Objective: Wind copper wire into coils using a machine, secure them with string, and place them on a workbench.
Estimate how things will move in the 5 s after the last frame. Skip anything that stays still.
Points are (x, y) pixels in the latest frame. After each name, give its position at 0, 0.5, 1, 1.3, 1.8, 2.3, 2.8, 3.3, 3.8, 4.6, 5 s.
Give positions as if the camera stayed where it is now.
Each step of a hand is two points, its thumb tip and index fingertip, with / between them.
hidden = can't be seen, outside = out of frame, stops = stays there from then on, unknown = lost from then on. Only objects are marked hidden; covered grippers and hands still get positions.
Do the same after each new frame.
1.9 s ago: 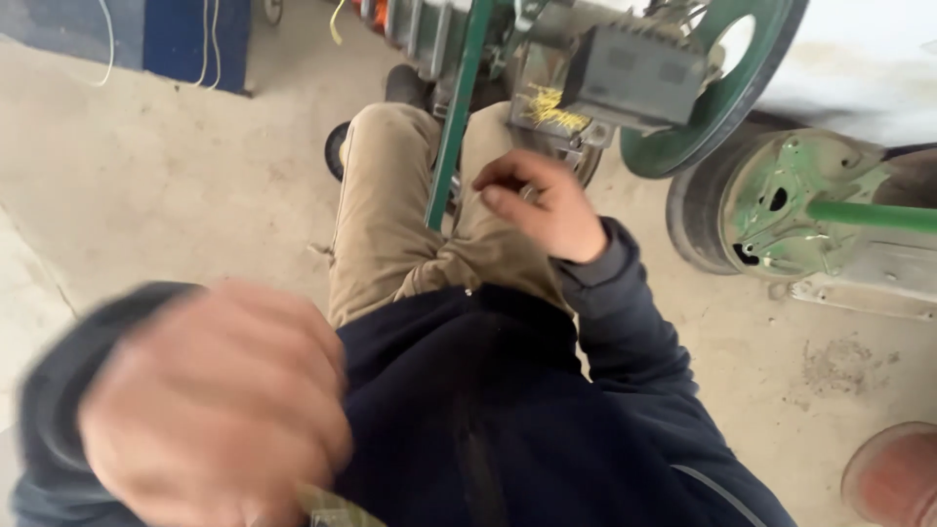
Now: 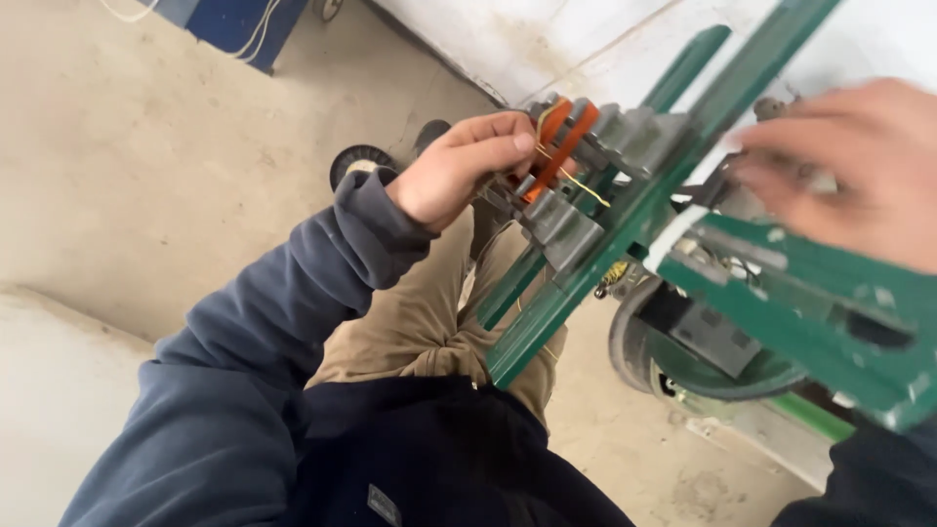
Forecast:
yellow string piece: (564, 170) (557, 183) (571, 200) (558, 200) (545, 187) (528, 180) (546, 179) (549, 178) (546, 184) (525, 179) (541, 145)
green winding frame with copper coils: (644, 205) (636, 223) (646, 257) stops
left hand: (524, 138)/(523, 160) (523, 163)/(519, 182) (537, 197)/(536, 210) (545, 205)/(559, 193) (538, 204)/(539, 192) (528, 188)/(534, 172) (517, 195)/(543, 189) (513, 213)/(528, 205) (546, 199)/(547, 145) (525, 184)/(526, 171) (528, 185)/(541, 180)
right hand: (801, 192)/(790, 149) (596, 197)/(582, 183) (600, 202)/(598, 185) (590, 212)/(586, 196) (584, 194)/(572, 157) (563, 211)/(572, 189) (577, 185)/(575, 163) (600, 126)/(623, 126) (572, 205)/(582, 189) (562, 213)/(564, 190) (570, 182)/(553, 152)

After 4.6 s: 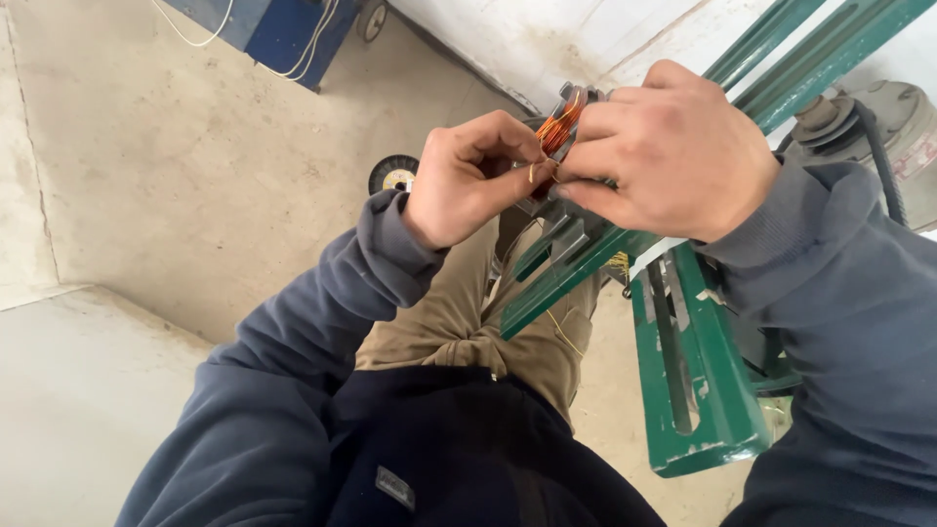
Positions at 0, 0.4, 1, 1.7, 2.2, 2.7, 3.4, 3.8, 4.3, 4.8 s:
yellow string piece: (537, 168) (551, 134) (535, 191) hidden hidden hidden hidden hidden hidden hidden
yellow string piece: hidden hidden hidden (559, 353) (532, 355) (495, 374) (461, 323) (471, 345) (485, 336) (481, 342)
left hand: (536, 171)/(536, 159) (537, 171)/(546, 163) (512, 234)/(500, 189) (468, 314)/(484, 311) (453, 379)/(455, 381) (468, 367)/(486, 377) (465, 328)/(483, 325) (477, 359)/(488, 301) (477, 333)/(468, 339) (476, 338)/(466, 341)
right hand: (569, 196)/(571, 174) (576, 166)/(560, 137) (609, 122)/(661, 105) (620, 439)/(622, 426) (545, 387)/(553, 385) (505, 401)/(509, 400) (465, 370)/(470, 361) (483, 334)/(481, 341) (489, 339)/(493, 335) (493, 336)/(486, 352)

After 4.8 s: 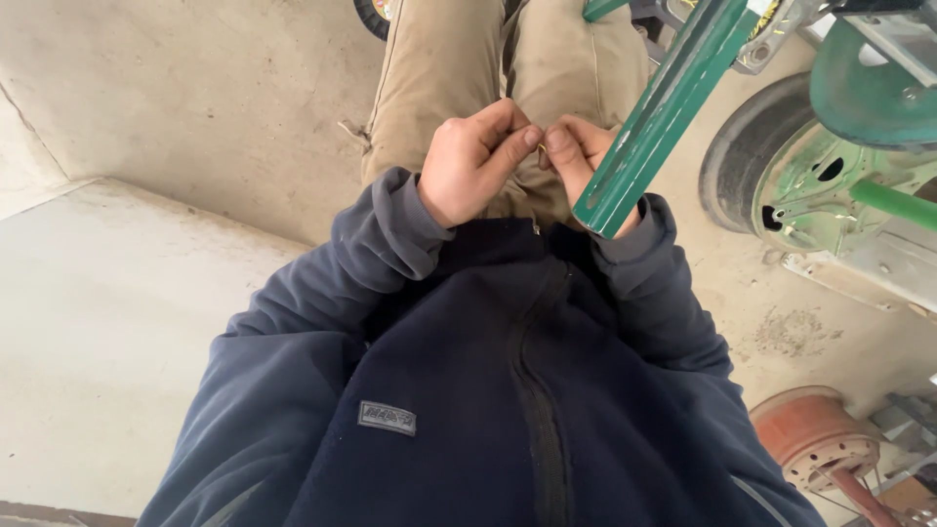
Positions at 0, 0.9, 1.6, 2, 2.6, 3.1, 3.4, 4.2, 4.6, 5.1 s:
yellow string piece: (540, 143) (534, 150) (543, 137) (547, 146) (538, 155) (535, 156) (536, 154) (568, 163) (487, 121) (568, 168)
thin yellow string strand: hidden hidden hidden hidden hidden hidden hidden hidden (609, 104) (596, 120)
left hand: (536, 133)/(521, 142) (519, 134)/(522, 155) (529, 127)/(527, 151) (535, 144)/(533, 160) (524, 153)/(531, 142) (521, 161)/(530, 143) (521, 156)/(525, 145) (505, 259)/(510, 255) (380, 148)/(385, 137) (548, 191)/(545, 158)
right hand: (558, 130)/(547, 158) (592, 186)/(604, 126) (568, 147)/(590, 123) (552, 157)/(555, 148) (545, 164)/(549, 156) (544, 165)/(547, 160) (547, 167)/(549, 159) (628, 108)/(632, 108) (725, 94)/(723, 107) (588, 170)/(598, 164)

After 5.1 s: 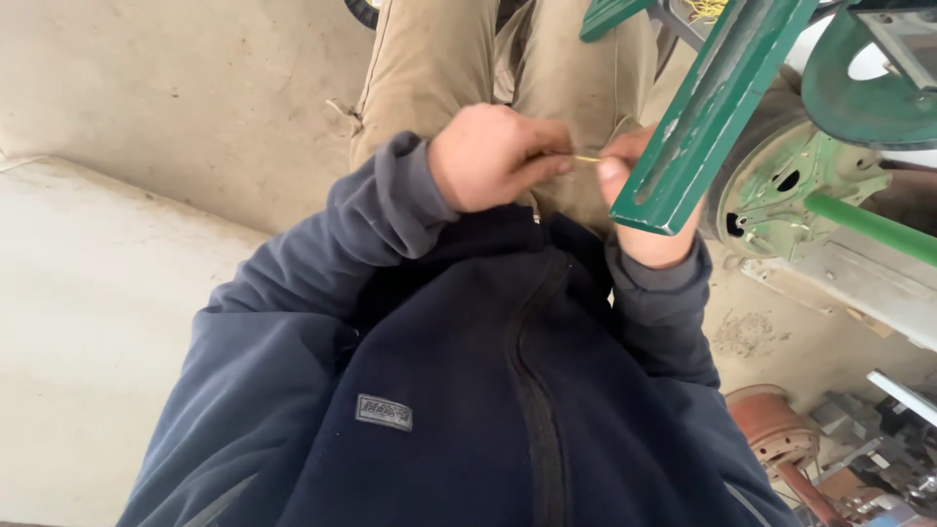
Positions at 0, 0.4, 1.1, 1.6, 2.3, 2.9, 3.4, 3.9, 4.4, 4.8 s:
yellow string piece: (584, 158) (443, 95) (523, 161) (509, 158) (540, 122) (564, 95) outside outside outside outside
left hand: (567, 179)/(565, 147) (458, 106)/(454, 97) (490, 105)/(540, 113) (487, 125)/(530, 135) (550, 169)/(563, 108) (523, 88)/(520, 79) outside outside outside outside
right hand: (603, 161)/(613, 156) (673, 167)/(674, 159) (539, 173)/(547, 163) (502, 184)/(515, 116) (513, 155)/(516, 143) (598, 146)/(607, 137) (623, 241)/(622, 231) outside outside outside

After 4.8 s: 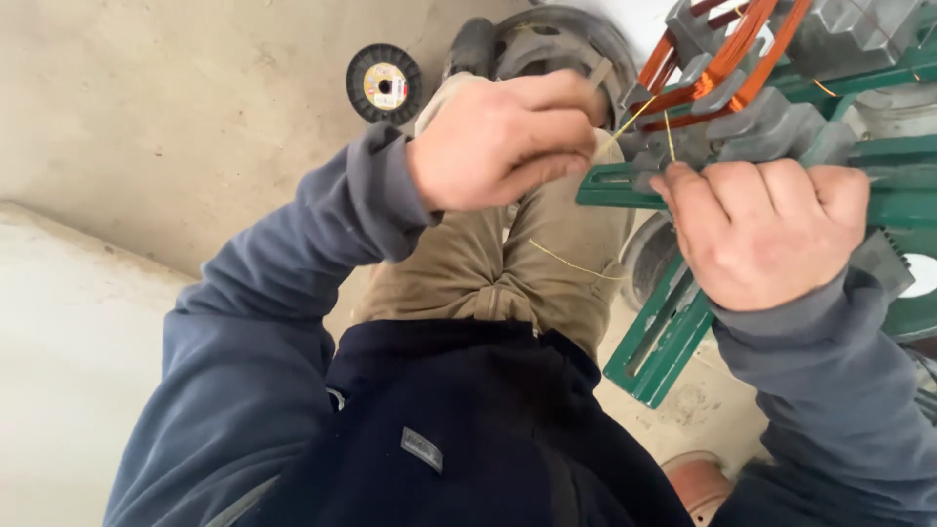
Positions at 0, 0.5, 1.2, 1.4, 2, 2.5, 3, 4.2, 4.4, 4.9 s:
yellow string piece: (653, 105) (660, 127) (639, 127) (642, 114) (648, 124) (663, 147) (665, 125) (656, 116) stops
left hand: (585, 163)/(585, 150) (629, 181)/(663, 171) (609, 139)/(618, 130) (606, 147)/(620, 138) (599, 149)/(619, 144) (619, 126)/(625, 116) (635, 171)/(657, 156) (604, 149)/(641, 137) (604, 157)/(638, 149) (592, 137)/(624, 126)
right hand: (665, 179)/(677, 173) (643, 190)/(651, 176) (648, 151)/(669, 151) (646, 132)/(678, 147) (668, 168)/(684, 193) (701, 209)/(714, 231) (656, 189)/(678, 197) (668, 129)/(678, 109) (672, 139)/(686, 152) (742, 158)/(750, 177)

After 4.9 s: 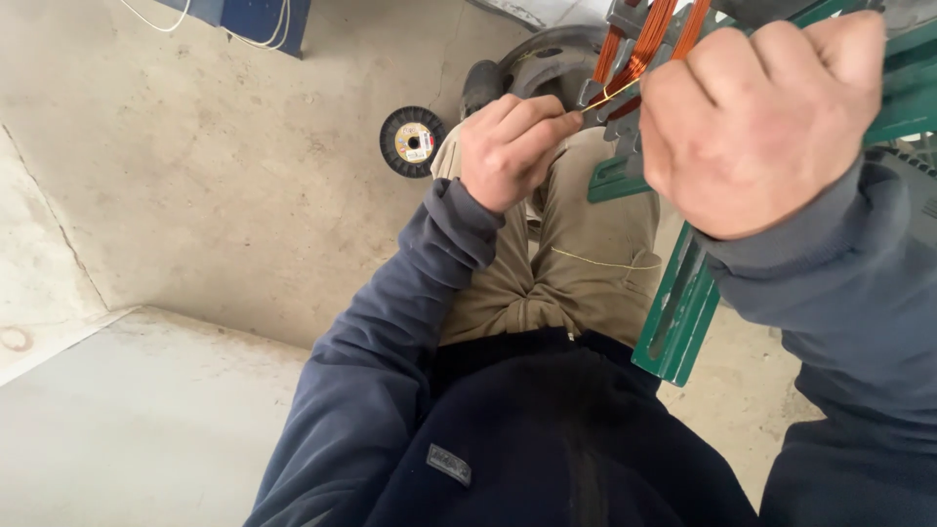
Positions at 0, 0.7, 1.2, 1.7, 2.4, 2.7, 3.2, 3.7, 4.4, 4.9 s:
yellow string piece: (608, 95) (589, 98) (576, 101) stops
thin yellow string strand: (603, 263) (659, 267) (654, 254) (595, 131) (544, 91) (600, 103) (609, 113) (624, 121) (643, 156) (623, 140)
left hand: (559, 136)/(579, 118) (614, 273)/(619, 256) (627, 271)/(629, 250) (592, 147)/(586, 149) (590, 93)/(541, 90) (589, 94)/(581, 94) (584, 108)/(602, 97) (560, 129)/(606, 53) (619, 200)/(615, 194) (601, 169)/(609, 157)
right hand: (681, 116)/(690, 130) (661, 279)/(674, 255) (672, 259)/(680, 256) (600, 287)/(608, 280) (596, 274)/(613, 271) (599, 279)/(614, 272) (659, 192)/(651, 156) (605, 163)/(639, 180) (646, 186)/(667, 201) (614, 186)/(623, 155)

